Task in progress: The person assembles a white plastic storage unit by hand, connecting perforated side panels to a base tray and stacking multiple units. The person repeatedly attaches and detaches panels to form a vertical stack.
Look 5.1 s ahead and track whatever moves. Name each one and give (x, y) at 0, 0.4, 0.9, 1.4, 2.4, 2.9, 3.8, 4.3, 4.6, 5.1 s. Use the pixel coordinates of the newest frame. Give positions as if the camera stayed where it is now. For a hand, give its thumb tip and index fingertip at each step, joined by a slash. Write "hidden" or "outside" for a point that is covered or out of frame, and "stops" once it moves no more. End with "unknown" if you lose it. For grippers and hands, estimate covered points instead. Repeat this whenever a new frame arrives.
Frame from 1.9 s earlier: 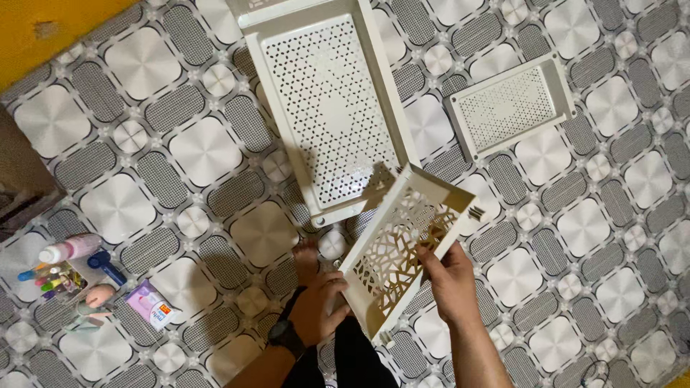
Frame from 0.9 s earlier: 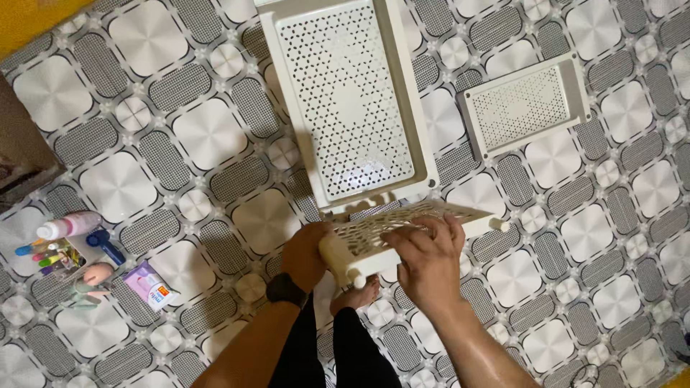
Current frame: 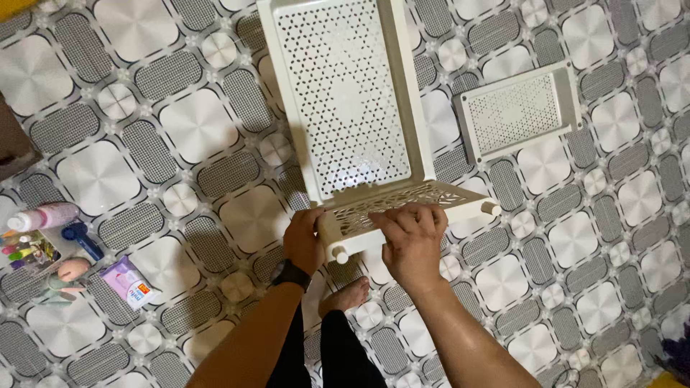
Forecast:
white lattice side panel: (401, 216) (398, 200) (394, 192) (390, 202) (381, 200) (420, 207) (402, 246) (400, 235) (398, 227) (398, 223)
left hand: (325, 222)/(322, 210) (322, 205)/(320, 199) (325, 217)/(319, 203) (324, 221)/(318, 204) (319, 223)/(317, 201) (326, 177)/(316, 161) (332, 262)/(324, 242) (330, 263)/(330, 249) (333, 257)/(321, 224) (333, 255)/(326, 224)
right hand: (390, 233)/(372, 214) (389, 214)/(375, 190) (389, 195)/(377, 183) (388, 208)/(375, 191) (394, 202)/(385, 194) (447, 213)/(460, 200) (469, 246)/(478, 205) (464, 224)/(471, 194) (461, 215)/(468, 190) (459, 211)/(466, 188)

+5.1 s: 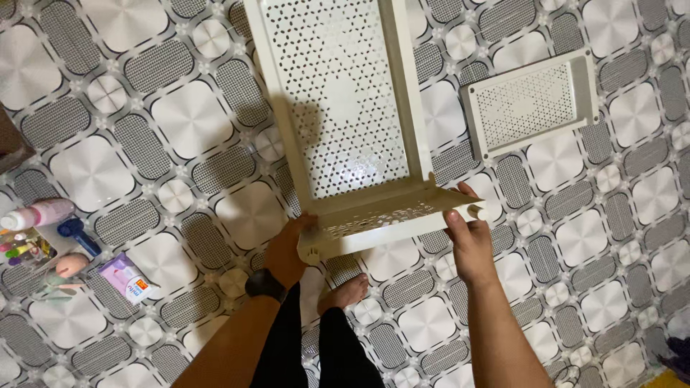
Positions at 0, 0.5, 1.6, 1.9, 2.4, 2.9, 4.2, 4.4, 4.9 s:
white lattice side panel: (386, 221) (376, 216) (276, 191) (237, 196) (148, 76) (165, 30) outside stops
white perforated tray unit with attached end panel: (339, 95) (339, 95) (289, 72) (307, 82) (320, 134) (309, 138) (253, 170) (253, 159) (254, 153)
left hand: (319, 251)/(313, 218) (304, 244)/(301, 212) (274, 191)/(238, 160) (236, 167)/(221, 146) (199, 130)/(228, 133) (248, 151)/(195, 130) (226, 104)/(232, 64) (225, 95)/(223, 48) (240, 94)/(247, 45)
right hand: (450, 212)/(460, 188) (441, 205)/(445, 188) (387, 187)/(388, 185) (331, 231)/(343, 222) (206, 195)/(227, 172) (393, 165)/(418, 141) (325, 121)/(336, 68) (314, 113)/(331, 65) (299, 103)/(311, 58)

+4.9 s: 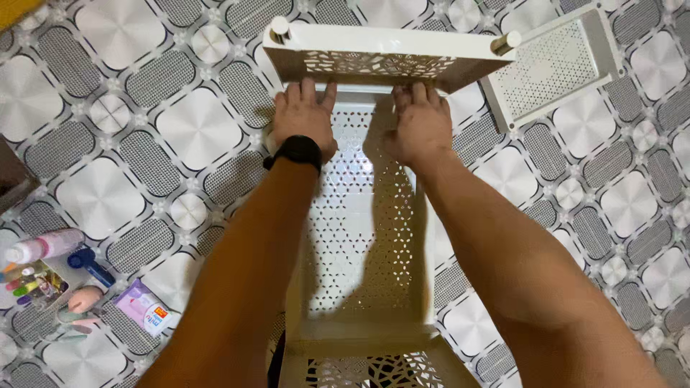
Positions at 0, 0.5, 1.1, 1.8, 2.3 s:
white perforated tray unit with attached end panel: (359, 210) (361, 220) (356, 226) (349, 221) (347, 220)
left hand: (325, 139)/(329, 82) (324, 151)/(328, 84) (337, 151)/(331, 88) (342, 164)/(338, 92) (343, 166)/(346, 95)
right hand: (388, 138)/(401, 86) (370, 137)/(387, 81) (377, 157)/(400, 96) (383, 153)/(410, 100) (380, 155)/(404, 101)

